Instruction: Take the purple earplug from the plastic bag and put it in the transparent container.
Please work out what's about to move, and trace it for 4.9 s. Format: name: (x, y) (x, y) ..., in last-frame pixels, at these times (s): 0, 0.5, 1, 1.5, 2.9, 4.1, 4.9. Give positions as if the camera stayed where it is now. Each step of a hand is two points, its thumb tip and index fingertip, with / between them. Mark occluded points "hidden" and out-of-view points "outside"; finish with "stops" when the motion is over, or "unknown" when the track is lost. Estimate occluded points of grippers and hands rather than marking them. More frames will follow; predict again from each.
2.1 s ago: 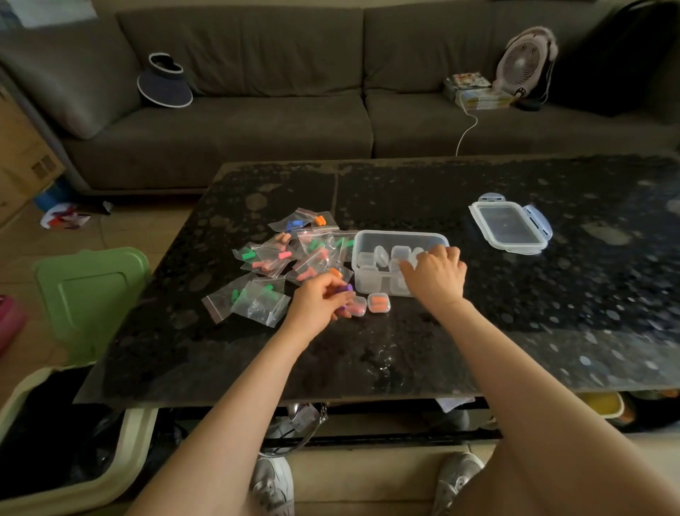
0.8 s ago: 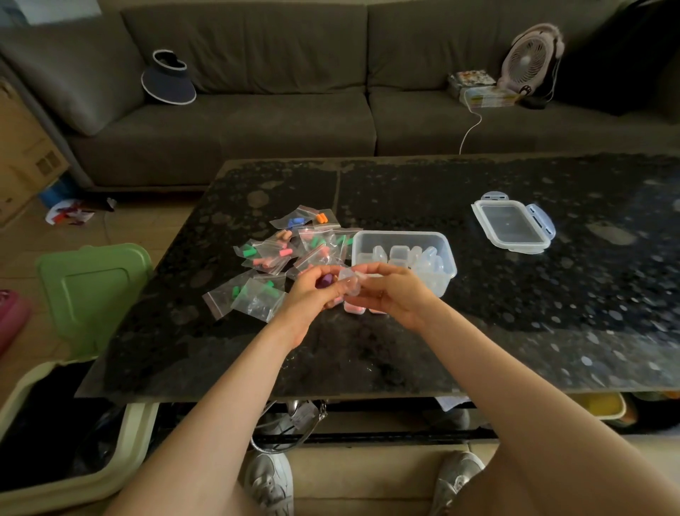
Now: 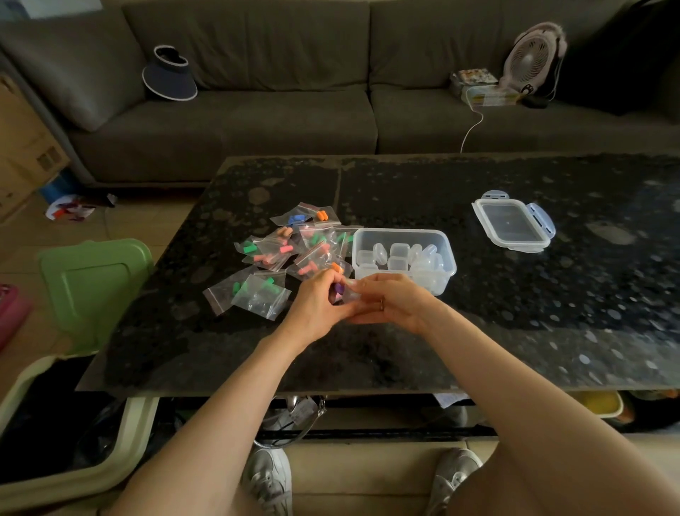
purple earplug: (335, 296) (330, 333) (311, 344) (312, 352) (289, 271) (343, 290) hidden
purple earplug: (338, 287) (323, 293) (310, 299) hidden (330, 307) (341, 295) (335, 302)
small clear plastic case: (348, 289) (348, 301) (339, 299) (346, 306) (335, 304) (343, 293) (333, 301)
empty clear zip bag: (261, 297) (261, 297) (261, 297) (261, 297) (261, 297) (261, 297) (257, 284)
left hand: (364, 302)/(350, 287) (356, 313)/(346, 291) (337, 302)/(334, 292) (315, 359)/(313, 347) (295, 272)/(304, 267) (340, 307)/(339, 287) (298, 302)/(279, 284)
right hand: (345, 285)/(348, 290) (347, 298)/(353, 296) (338, 323)/(322, 290) (345, 301)/(345, 294) (341, 279)/(335, 294) (346, 274)/(339, 284) (333, 295)/(342, 284)

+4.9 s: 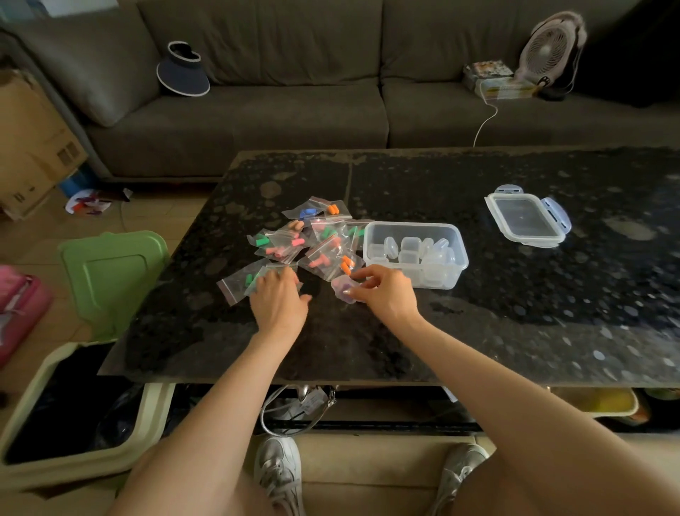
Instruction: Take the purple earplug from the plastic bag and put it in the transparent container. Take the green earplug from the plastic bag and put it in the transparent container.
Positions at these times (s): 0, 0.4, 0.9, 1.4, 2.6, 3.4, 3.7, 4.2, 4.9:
empty clear zip bag: (270, 276) (271, 281) (148, 279) (49, 357) hidden hidden hidden hidden hidden
clear zip bag with red seal line: (239, 284) (239, 284) (239, 284) (239, 284) (284, 279) (346, 302) (342, 302) (337, 306) (340, 288)
pair of green earplugs: (250, 280) (250, 280) (250, 280) (250, 280) (286, 280) (350, 305) (345, 312) (338, 312) (343, 286)
left hand: (310, 294)/(292, 276) (285, 298)/(274, 282) (129, 274)/(137, 276) (50, 377)/(63, 385) (276, 254)/(273, 246) (342, 270)/(344, 270) (358, 282)/(340, 287) (362, 278)/(335, 288) (338, 287)/(338, 280)
right hand: (345, 287)/(353, 277) (344, 290)/(344, 278) (311, 296)/(303, 296) (274, 317)/(265, 317) (316, 293)/(316, 258) (351, 282)/(351, 278) (356, 287)/(356, 271) (353, 294)/(361, 290) (369, 264)/(364, 278)

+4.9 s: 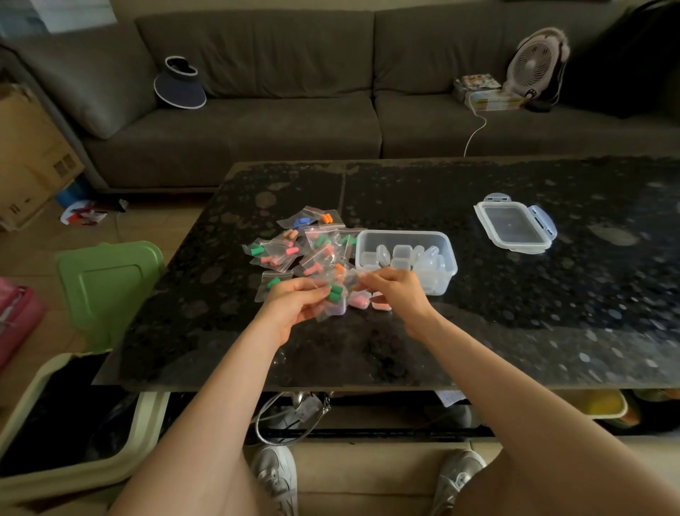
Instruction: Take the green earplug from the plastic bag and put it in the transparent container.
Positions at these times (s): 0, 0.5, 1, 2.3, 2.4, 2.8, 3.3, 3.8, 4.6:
clear zip bag with red seal line: (333, 295) (329, 292) (331, 293) (328, 291) (329, 292) (329, 292) (334, 293) (328, 300) (295, 289)
left hand: (331, 294)/(330, 287) (317, 286)/(321, 277) (313, 279)/(317, 281) (320, 283)/(312, 295) (320, 284)/(314, 296) (319, 289)/(314, 292) (323, 283)/(323, 282) (330, 293)/(320, 290) (295, 290)/(266, 279)
right hand: (360, 271)/(355, 285) (355, 301)/(347, 290) (351, 304)/(342, 293) (349, 309)/(341, 288) (349, 311)/(339, 290) (352, 309)/(342, 288) (346, 302)/(342, 295) (334, 306)/(335, 297) (345, 288)/(342, 289)

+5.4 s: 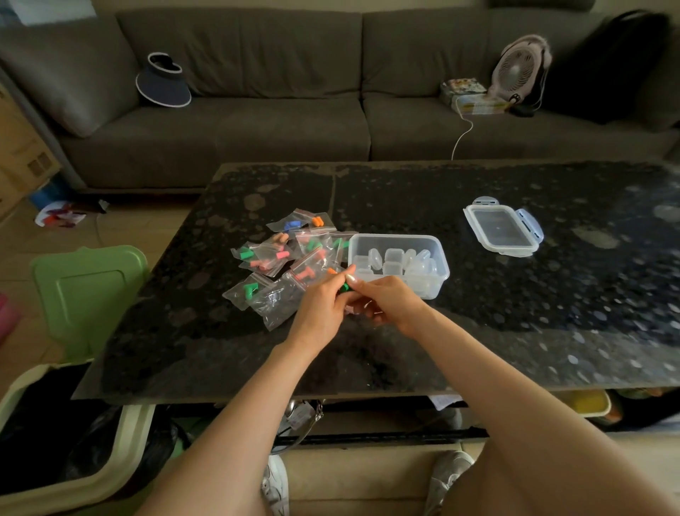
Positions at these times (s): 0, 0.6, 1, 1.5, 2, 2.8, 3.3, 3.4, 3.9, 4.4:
small clear plastic case: (375, 260) (374, 252) (373, 247) (350, 282) (340, 291) (341, 297) (340, 301) stops
pair of green earplugs: (345, 285) (329, 291) (318, 294) (318, 291) (317, 292) hidden hidden hidden hidden hidden
left hand: (350, 290)/(352, 262) (322, 271)/(333, 275) (312, 280)/(328, 276) (350, 280)/(351, 271) (351, 301)/(344, 280) (339, 306)/(342, 290) (337, 306)/(344, 293) (337, 308)/(343, 294) (337, 311)/(344, 298) (350, 324)/(346, 298)
right hand: (347, 271)/(346, 303) (368, 246)/(384, 250) (374, 242)/(382, 250) (356, 286)/(346, 274) (339, 286)/(338, 286) (343, 300)/(344, 297) (343, 301)/(340, 299) stops

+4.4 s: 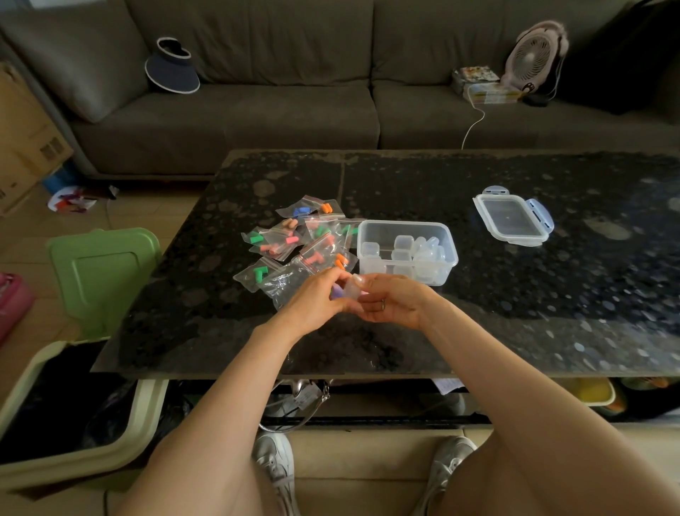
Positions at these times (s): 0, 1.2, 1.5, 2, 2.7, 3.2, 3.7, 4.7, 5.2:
small clear plastic case: (353, 286) (346, 279) (346, 282) (344, 281) (351, 272) (354, 270) (350, 270) (355, 285) (358, 303)
clear zip bag with red seal line: (280, 286) (280, 286) (280, 286) (280, 286) (280, 286) (280, 286) (280, 286) (280, 286) (294, 282)
pair of green earplugs: hidden (315, 275) (317, 286) (315, 274) (334, 273) (343, 271) (337, 273) (356, 289) (359, 308)
left hand: (359, 306)/(356, 281) (320, 258)/(333, 263) (323, 279)/(340, 279) (320, 256)/(311, 254) (341, 276)/(341, 273) (341, 274)/(341, 264) (341, 280)/(343, 272) (352, 293)/(350, 262) (296, 296)/(280, 282)
right hand: (352, 285)/(348, 284) (359, 277)/(357, 265) (354, 276)/(348, 263) (343, 290)/(344, 267) (343, 287)/(353, 262) (347, 284)/(355, 259) (346, 283)/(348, 254) (352, 278)/(354, 264) (351, 297)/(357, 290)

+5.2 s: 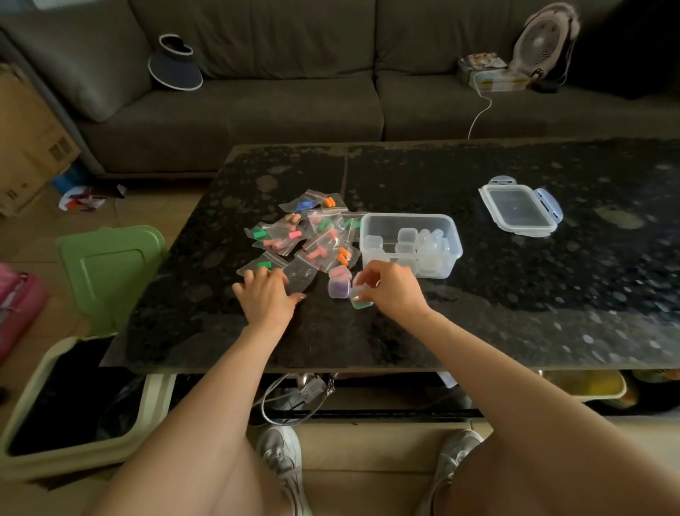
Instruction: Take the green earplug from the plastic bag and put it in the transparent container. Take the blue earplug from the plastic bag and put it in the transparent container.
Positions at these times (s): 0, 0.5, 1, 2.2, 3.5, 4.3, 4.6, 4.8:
clear zip bag with red seal line: (296, 277) (244, 236) (43, 339) hidden hidden hidden hidden hidden
zip bag with green earplugs: (261, 265) (261, 265) (261, 265) (268, 266) (347, 301) (359, 311) stops
left hand: (299, 290)/(283, 277) (239, 250)/(232, 254) (55, 349)/(59, 364) (289, 285)/(261, 263) (340, 266)/(347, 290) (342, 290)/(346, 292) (345, 287)/(349, 293) (347, 288)/(348, 294)
right hand: (354, 291)/(360, 283) (316, 269)/(315, 269) (181, 300)/(180, 302) (340, 287)/(339, 290) (357, 283)/(362, 280) (348, 286)/(349, 282) stops

